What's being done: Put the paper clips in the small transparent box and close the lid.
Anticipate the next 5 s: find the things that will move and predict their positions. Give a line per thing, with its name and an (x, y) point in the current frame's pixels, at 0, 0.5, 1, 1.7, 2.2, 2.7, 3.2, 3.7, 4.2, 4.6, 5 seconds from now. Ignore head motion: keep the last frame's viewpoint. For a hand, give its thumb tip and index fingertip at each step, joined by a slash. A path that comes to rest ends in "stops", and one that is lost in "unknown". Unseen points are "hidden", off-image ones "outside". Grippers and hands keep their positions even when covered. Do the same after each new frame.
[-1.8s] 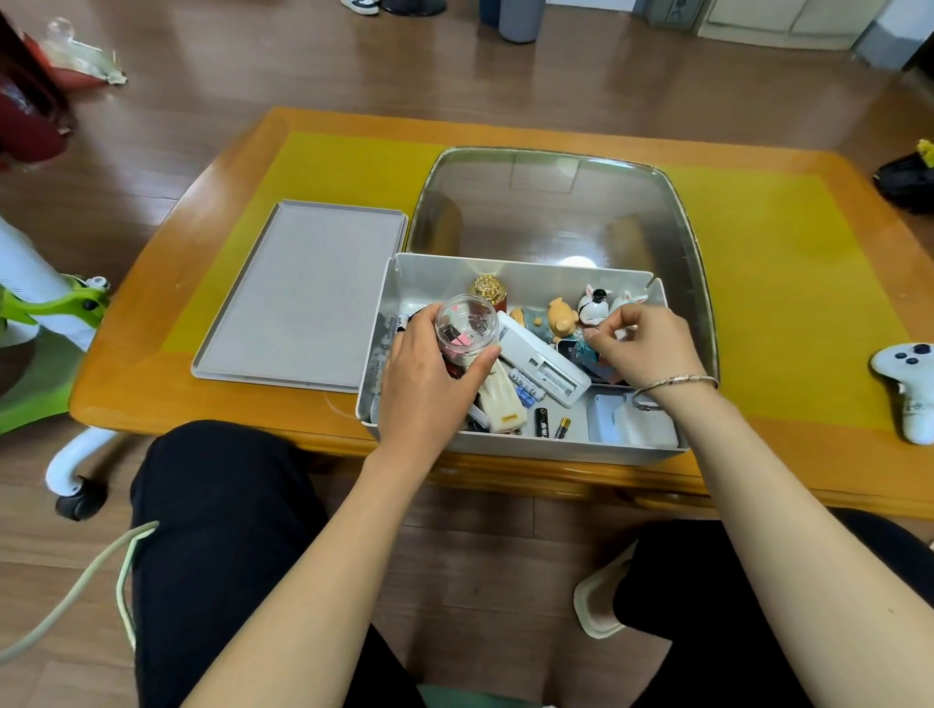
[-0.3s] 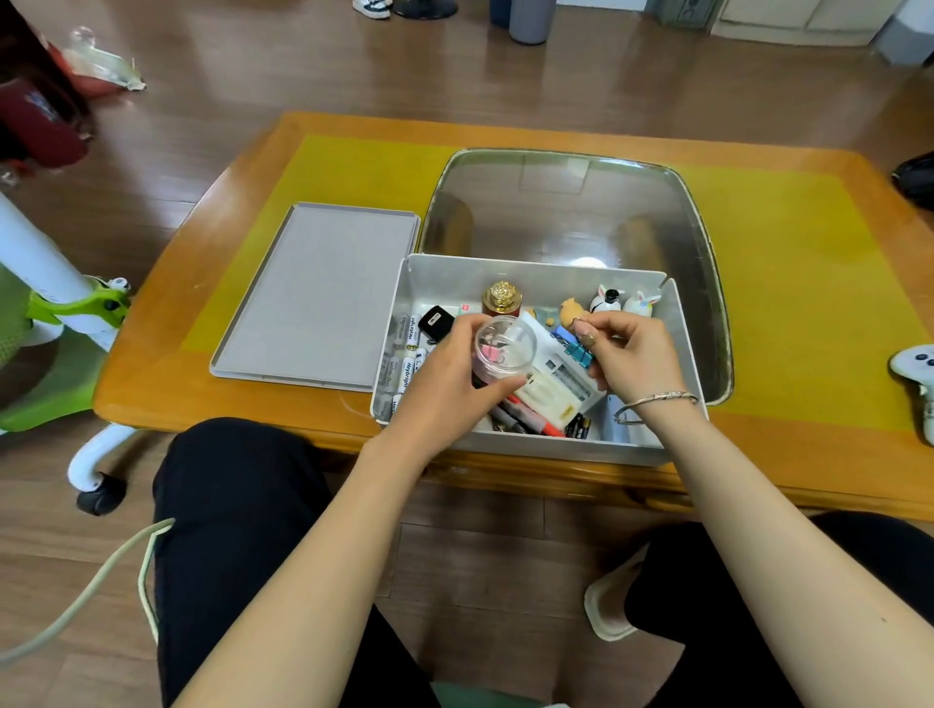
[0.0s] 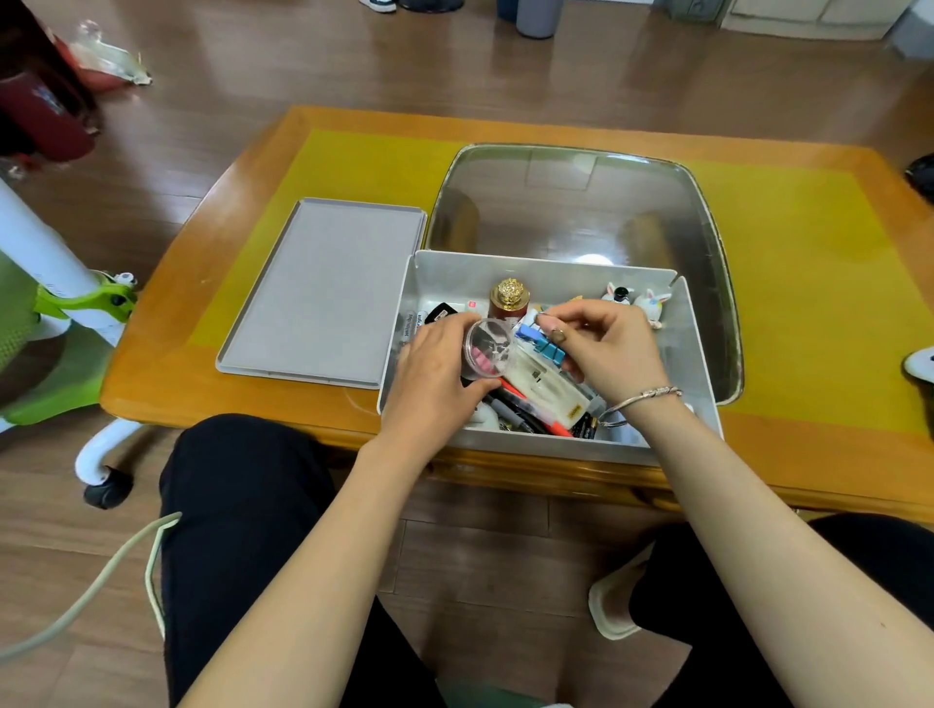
small transparent round box: (489, 350) (494, 355) (396, 301) (380, 316) (412, 325) (418, 332) (418, 333) (419, 332) (419, 333) (424, 333) (472, 331)
bunch of blue binder clips: (541, 342) (524, 343) (390, 307) (369, 321) (400, 329) (407, 335) (408, 335) (408, 334) (409, 335) (414, 337) (464, 332)
bunch of pink and yellow binder clips: hidden hidden hidden hidden hidden hidden (484, 403) (476, 410) (478, 411) (489, 407) (536, 321)
grey and white gadget: hidden hidden (456, 409) (453, 358) (450, 389) stops
left hand: (499, 380)/(477, 317) (515, 380)/(482, 322) (428, 312)/(369, 272) (408, 334)/(353, 282) (438, 344)/(384, 290) (443, 353)/(397, 295) (443, 353)/(397, 297) (444, 352)/(396, 297) (443, 353)/(397, 299) (445, 357)/(398, 296) (500, 353)/(456, 301)
right hand: (543, 320)/(539, 318) (528, 328)/(530, 323) (498, 364)/(499, 350) (457, 336)/(475, 294) (497, 414)/(487, 413) (501, 420)/(474, 407) (502, 358)/(492, 360) (479, 391)/(486, 389) (490, 391)/(469, 389) (475, 393)/(491, 394) (537, 301)/(541, 303)

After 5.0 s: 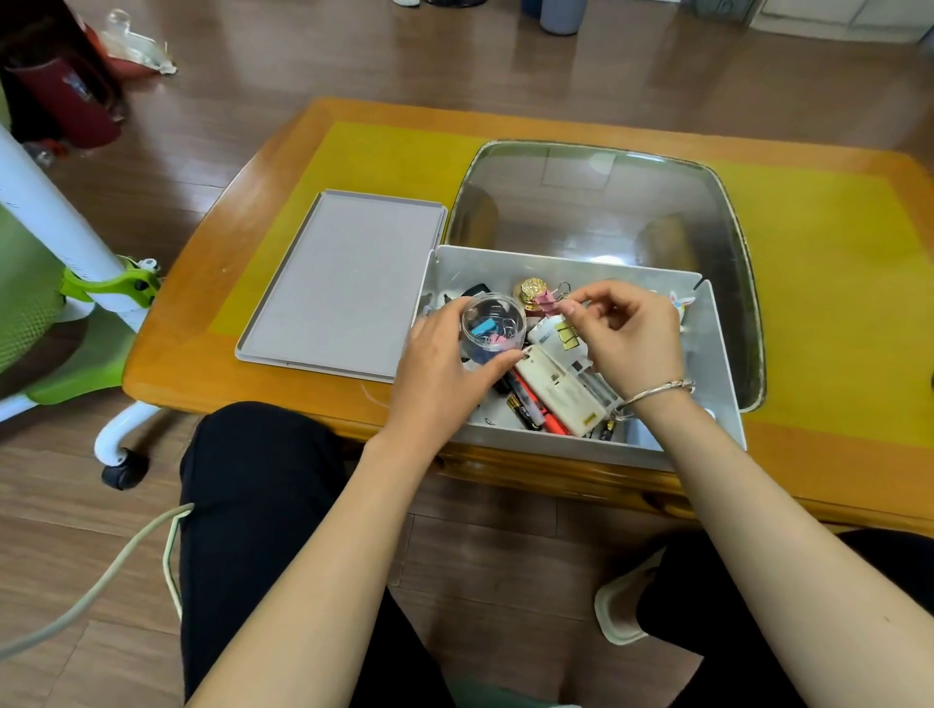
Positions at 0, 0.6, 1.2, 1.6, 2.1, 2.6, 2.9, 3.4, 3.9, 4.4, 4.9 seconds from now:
small transparent round box: (492, 328) (506, 345) (504, 342) (501, 339) (463, 315) (463, 314) (462, 315) (459, 315) (505, 332) (509, 338) (520, 350)
bunch of pink and yellow binder clips: (559, 320) (519, 324) (516, 330) (504, 339) (464, 310) (463, 310) (463, 309) (460, 310) (507, 330) (511, 336) (525, 346)
bunch of teal binder clips: hidden hidden hidden hidden hidden hidden (502, 404) (530, 373) (561, 339) (537, 324) (531, 326)
left hand: (520, 351)/(477, 297) (525, 371)/(496, 308) (519, 368)/(490, 303) (517, 365)/(490, 304) (489, 329)/(438, 291) (488, 328)/(438, 290) (488, 330)/(435, 290) (477, 338)/(435, 283) (519, 361)/(489, 298) (523, 366)/(492, 301) (539, 377)/(514, 310)
right hand: (560, 300)/(565, 302) (524, 330)/(529, 333) (535, 319)/(529, 311) (543, 321)/(533, 316) (526, 415)/(511, 427) (511, 379)/(522, 383) (496, 411)/(473, 408) (483, 415)/(472, 409) (556, 338)/(563, 333) (540, 318)/(543, 316) (529, 329)/(536, 314)

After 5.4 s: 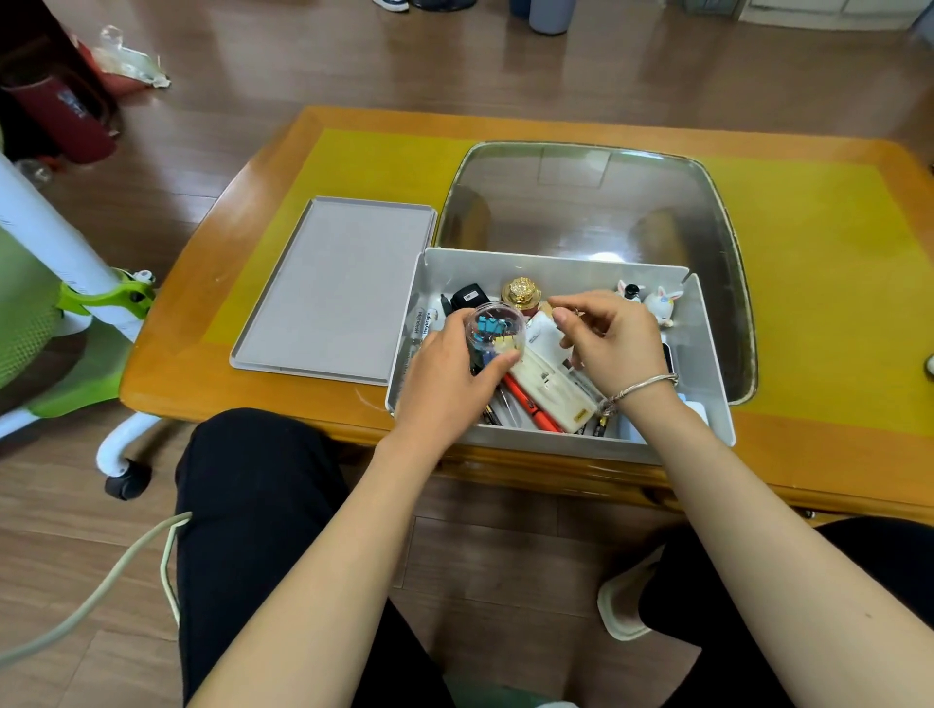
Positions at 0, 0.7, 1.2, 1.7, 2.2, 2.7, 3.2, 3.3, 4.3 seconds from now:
small transparent round box: (495, 336) (506, 347) (498, 335) (501, 320) (512, 329) (502, 325) (510, 329) (509, 329) (519, 329)
translucent round lid: hidden hidden hidden (649, 339) (635, 340) (631, 330) (616, 306) (606, 308) (536, 325)
bunch of pink and yellow binder clips: (502, 342) (517, 356) (508, 340) (513, 325) (519, 333) (515, 331) (520, 327) (520, 328) hidden
left hand: (516, 352)/(476, 310) (527, 368)/(496, 312) (520, 349)/(482, 309) (538, 349)/(500, 295) (506, 312)/(515, 304) (513, 328)/(507, 297) (537, 346)/(519, 306) (529, 331)/(518, 303) (523, 345)/(525, 306)
right hand: (555, 311)/(547, 300) (513, 338)/(513, 333) (568, 315)/(556, 311) (664, 343)/(654, 322) (651, 347)/(644, 341) (654, 322)/(658, 320) (627, 320)/(644, 320) (618, 319)/(629, 314) (517, 351)/(534, 284)

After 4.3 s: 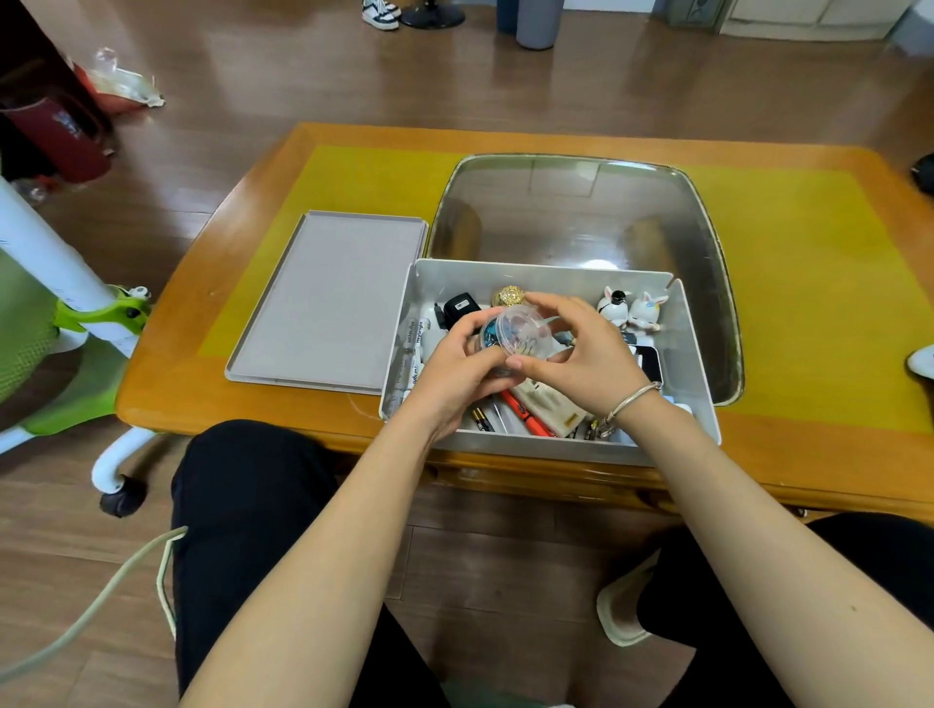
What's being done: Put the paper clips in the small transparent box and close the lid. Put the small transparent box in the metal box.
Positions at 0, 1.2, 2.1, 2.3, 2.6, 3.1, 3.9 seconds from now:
small transparent round box: (508, 336) (529, 340) (529, 339) (538, 333) (516, 332) (521, 336) (537, 340)
translucent round lid: (524, 331) (530, 334) (531, 335) (540, 330) (525, 329) (536, 334) (550, 335)
bunch of teal binder clips: (493, 334) (522, 336) (521, 336) (530, 329) (502, 332) (516, 337) (533, 338)
left hand: (513, 351)/(513, 314) (518, 336)/(522, 326) (518, 339)/(522, 327) (535, 354)/(536, 338) (528, 350)/(512, 333) (512, 319)/(522, 303) (546, 363)/(542, 306)
right hand: (506, 358)/(521, 292) (542, 325)/(528, 333) (546, 318)/(528, 334) (556, 315)/(538, 331) (529, 359)/(522, 292) (523, 369)/(530, 299) (543, 333)/(532, 319)

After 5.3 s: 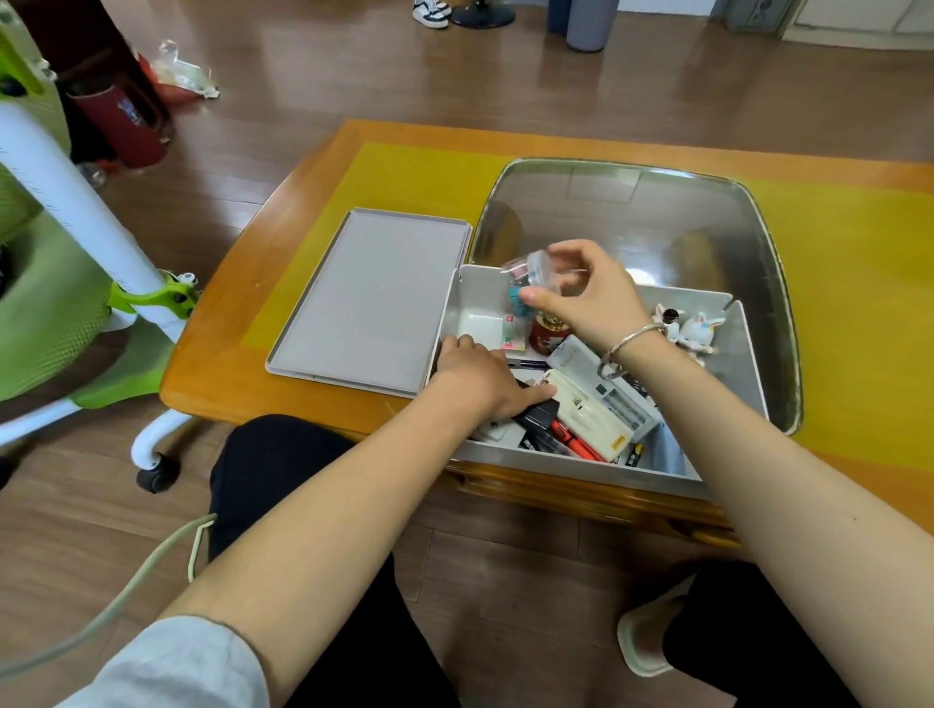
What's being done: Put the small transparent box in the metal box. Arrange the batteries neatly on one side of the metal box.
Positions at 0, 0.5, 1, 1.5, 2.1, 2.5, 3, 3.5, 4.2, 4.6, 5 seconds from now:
small transparent round box: (527, 282) (475, 320) (478, 328) (484, 320) stops
translucent round lid: (540, 274) (475, 314) (478, 322) (484, 316) stops
black and white rectangular case: (537, 410) (536, 401) (536, 403) (525, 399) (525, 399) (525, 399) (530, 402) (526, 377) (521, 349) (520, 358) (547, 367)
white remote control: (606, 385) (606, 385) (606, 385) (606, 385) (606, 385) (606, 385) (606, 385) (606, 385) (604, 377) (638, 377) (662, 384)
small blue and white packet: hidden hidden hidden hidden hidden hidden hidden (619, 438) (650, 448) stops
left hand: (551, 387)/(488, 360) (550, 405)/(498, 359) (546, 397)/(504, 355) (480, 363)/(489, 314) (476, 371)/(494, 320) (503, 353)/(509, 326) (530, 402)/(525, 373) (517, 377)/(518, 368) (496, 349)/(506, 332) (495, 361)/(503, 344) (519, 372)/(529, 360)
right hand: (520, 291)/(544, 250) (470, 340)/(477, 305) (510, 333)/(485, 319) (534, 363)/(517, 361) (522, 361)/(507, 347) (674, 378)/(639, 355) (640, 384)/(650, 376) (613, 444)/(605, 411) (597, 385)/(609, 382) (664, 394)/(670, 381) (582, 410)/(602, 396)

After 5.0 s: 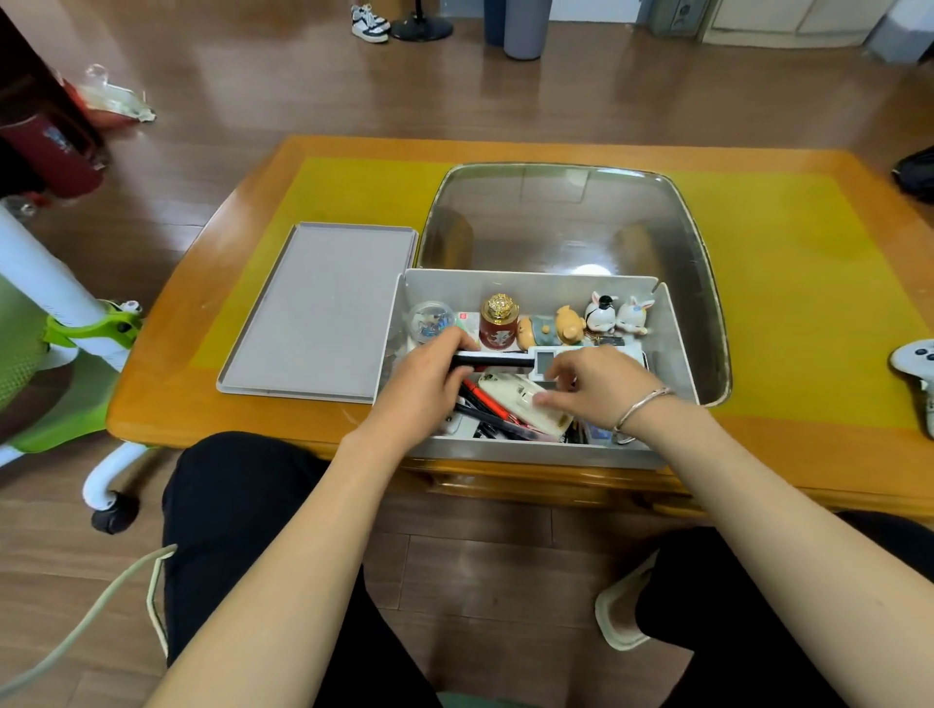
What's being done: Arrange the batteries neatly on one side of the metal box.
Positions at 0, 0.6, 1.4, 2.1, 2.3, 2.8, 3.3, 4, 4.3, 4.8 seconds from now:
black and white rectangular case: (492, 359) (509, 333) (611, 381) (610, 377) (609, 379) (619, 380) stops
cream remote control: (527, 403) (605, 319) (623, 329) (605, 339) stops
grey and white gadget: (457, 425) (457, 425) (457, 425) (457, 425) (457, 425) (445, 413) (444, 367) (630, 306) (609, 317) (603, 320)
red pen: (489, 401) (489, 401) (489, 401) (489, 401) (489, 401) (489, 401) (484, 402) (516, 421) (516, 421) (512, 414)
black pen: hidden (508, 389) hidden hidden hidden (499, 378) (512, 382) (539, 389) stops
left hand: (467, 366)/(475, 354) (485, 348)/(492, 329) (589, 395)/(557, 352) (572, 397)/(559, 357) (547, 390)/(542, 348) (440, 417)/(452, 397) (440, 394)/(447, 349) (563, 338)/(566, 280) (493, 365)/(500, 334) (471, 395)/(486, 376)
right hand: (530, 397)/(549, 383) (612, 342)/(615, 325) (650, 340)/(643, 321) (616, 392)/(619, 357) (620, 380)/(615, 349) (511, 393)/(509, 377) (492, 428)/(503, 412) (628, 340)/(658, 295) (646, 340)/(645, 297) (546, 379)/(539, 363)

